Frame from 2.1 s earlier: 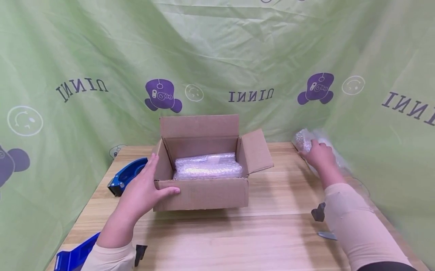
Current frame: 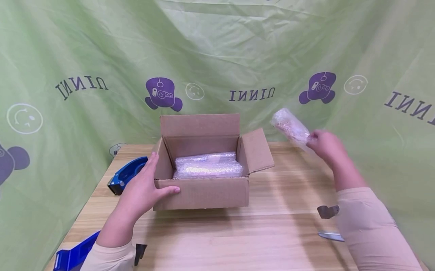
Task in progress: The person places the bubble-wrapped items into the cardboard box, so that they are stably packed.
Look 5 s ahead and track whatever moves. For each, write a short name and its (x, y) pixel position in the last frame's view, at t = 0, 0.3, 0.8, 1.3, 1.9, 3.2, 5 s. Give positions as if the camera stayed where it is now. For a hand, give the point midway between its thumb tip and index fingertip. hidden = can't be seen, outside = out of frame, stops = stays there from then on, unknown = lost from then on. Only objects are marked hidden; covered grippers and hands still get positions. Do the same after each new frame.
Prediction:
bubble-wrapped pink-orange item: (294, 129) (281, 124) (262, 109) (214, 136) (201, 154) (198, 159) (202, 158)
right hand: (310, 142) (303, 133) (289, 121) (245, 139) (224, 152) (206, 168) (336, 156)

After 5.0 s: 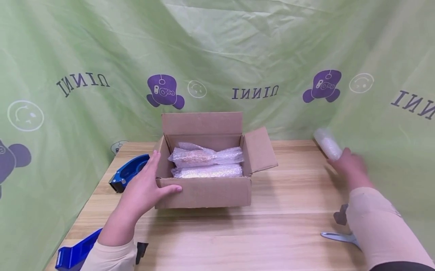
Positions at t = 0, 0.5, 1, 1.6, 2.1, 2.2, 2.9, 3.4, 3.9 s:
bubble-wrapped white item: (333, 150) (331, 151) (318, 147) (293, 116) (241, 120) (230, 127) (206, 160) (199, 163) hidden
right hand: (340, 156) (345, 164) (340, 150) (318, 123) (273, 124) (262, 130) (226, 153) (212, 160) unknown

